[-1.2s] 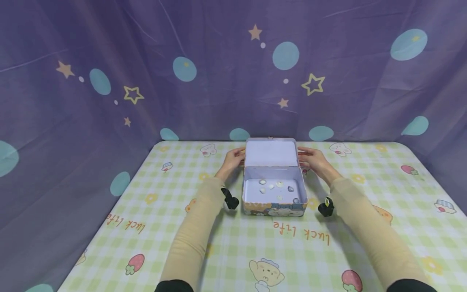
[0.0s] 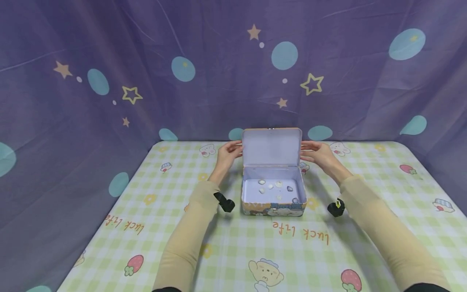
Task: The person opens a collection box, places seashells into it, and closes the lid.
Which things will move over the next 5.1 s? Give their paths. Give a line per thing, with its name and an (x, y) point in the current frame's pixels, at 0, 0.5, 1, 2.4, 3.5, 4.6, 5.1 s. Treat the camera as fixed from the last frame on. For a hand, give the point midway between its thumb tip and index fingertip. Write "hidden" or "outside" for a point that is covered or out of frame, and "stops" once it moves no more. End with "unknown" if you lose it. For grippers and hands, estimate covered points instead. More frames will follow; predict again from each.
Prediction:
hinged lid of cartoon tin box: (271, 148) (272, 150) (273, 155) (273, 170) (273, 175) (274, 181) (274, 183)
left hand: (237, 144) (237, 146) (236, 153) (235, 175) (236, 182) (239, 195) (238, 198)
right hand: (296, 147) (295, 151) (297, 157) (285, 174) (267, 187) (268, 204) (268, 210)

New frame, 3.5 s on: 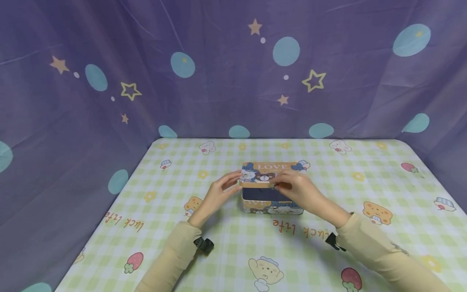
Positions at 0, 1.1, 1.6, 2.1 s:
left hand: (236, 181) (239, 194) stops
right hand: (268, 186) (269, 203) (268, 208) (268, 215)

